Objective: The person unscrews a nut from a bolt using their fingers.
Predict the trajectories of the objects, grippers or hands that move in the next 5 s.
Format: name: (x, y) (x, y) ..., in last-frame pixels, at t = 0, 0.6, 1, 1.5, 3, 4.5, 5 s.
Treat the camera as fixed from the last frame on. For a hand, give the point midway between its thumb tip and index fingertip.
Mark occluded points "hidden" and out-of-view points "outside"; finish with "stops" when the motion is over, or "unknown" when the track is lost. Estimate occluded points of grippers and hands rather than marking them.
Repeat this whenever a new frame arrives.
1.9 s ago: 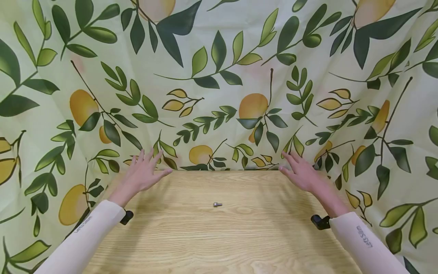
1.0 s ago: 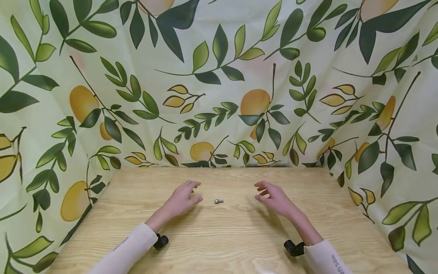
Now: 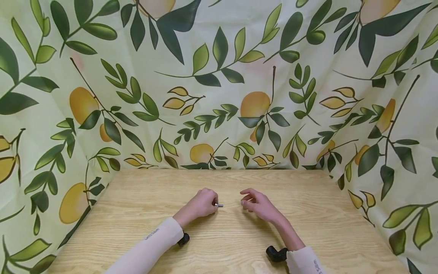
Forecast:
silver bolt: (219, 205) (225, 203) (229, 198) (228, 193) (231, 192) stops
small silver nut: (218, 205) (223, 203) (228, 198) (226, 193) (230, 192) stops
left hand: (218, 209) (223, 207) (230, 202) (228, 197) (232, 195) stops
right hand: (243, 199) (240, 192) (237, 189) (232, 190) stops

